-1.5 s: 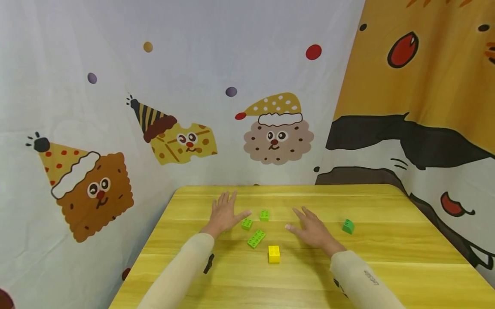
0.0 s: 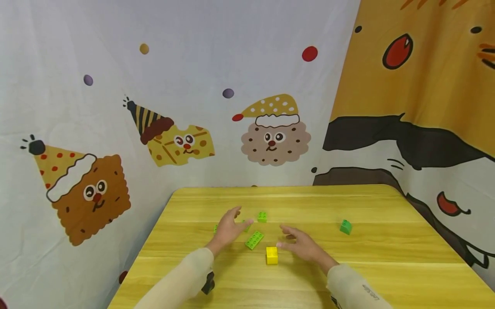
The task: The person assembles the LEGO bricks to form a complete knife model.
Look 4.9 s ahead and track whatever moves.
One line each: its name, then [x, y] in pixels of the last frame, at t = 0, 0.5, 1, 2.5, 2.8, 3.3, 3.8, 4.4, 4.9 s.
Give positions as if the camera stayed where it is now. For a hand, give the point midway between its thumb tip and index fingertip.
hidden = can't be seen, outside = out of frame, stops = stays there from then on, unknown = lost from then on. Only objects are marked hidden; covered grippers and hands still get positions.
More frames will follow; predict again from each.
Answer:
left hand: [247, 213] [248, 219] [249, 227] [255, 241] [255, 243] [256, 244] [254, 245] [252, 243] [252, 236]
right hand: [280, 235] [279, 240] [277, 247] [274, 254] stops

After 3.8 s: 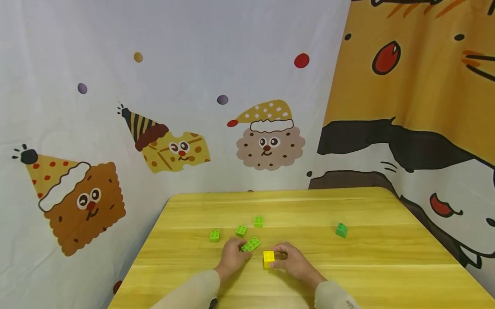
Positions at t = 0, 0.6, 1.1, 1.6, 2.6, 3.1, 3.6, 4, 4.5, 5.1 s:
long lime green brick: [251, 245] [249, 243] [248, 237] [253, 235] [263, 248] [268, 253] stops
left hand: [251, 250] [248, 248] [248, 241] [252, 239] [261, 252] [266, 257] stops

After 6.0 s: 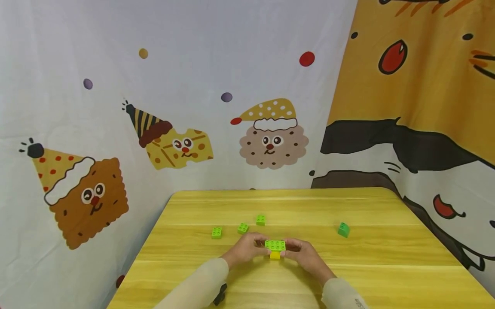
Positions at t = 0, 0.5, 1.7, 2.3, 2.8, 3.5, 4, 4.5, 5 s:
left hand: [272, 248] [272, 248] [259, 241] [244, 230] [230, 224] [216, 225] [216, 230] [216, 233] [217, 234]

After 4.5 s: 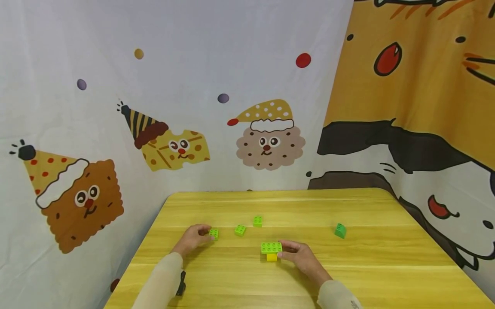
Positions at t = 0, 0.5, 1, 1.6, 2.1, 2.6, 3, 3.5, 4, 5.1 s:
small lime green square brick: [213, 233] [213, 234] [214, 231] [219, 225] [228, 223] [241, 224] [250, 225] [258, 229] [264, 234] [271, 243]
left hand: [213, 234] [214, 236] [215, 235] [220, 227] [229, 226] [242, 227] [251, 228] [259, 232] [265, 237] [273, 246]

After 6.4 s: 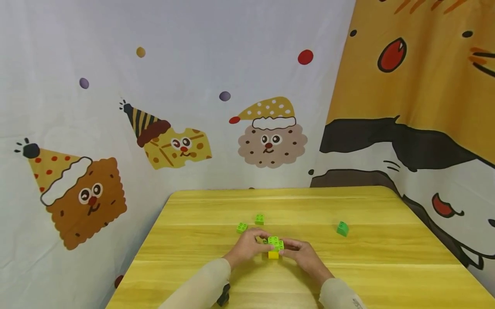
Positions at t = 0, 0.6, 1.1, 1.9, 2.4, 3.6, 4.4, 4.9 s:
left hand: [275, 245] [275, 244] [274, 243] [254, 225] [241, 219] [242, 227] stops

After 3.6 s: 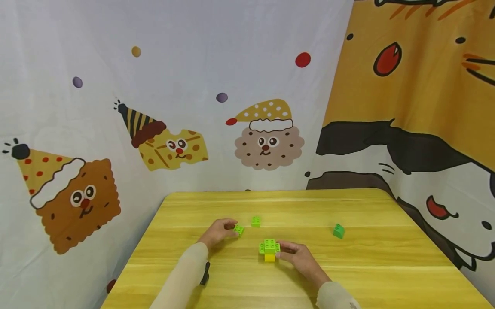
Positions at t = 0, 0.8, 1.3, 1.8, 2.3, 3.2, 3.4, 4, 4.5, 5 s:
small lime green square brick: [239, 230] [240, 231] [239, 229] [240, 226] [245, 226] [256, 228] [258, 229] [267, 235] [269, 239] [269, 240]
left hand: [238, 229] [240, 233] [239, 232] [241, 229] [245, 228] [257, 229] [260, 231] [268, 237] [268, 241] [270, 241]

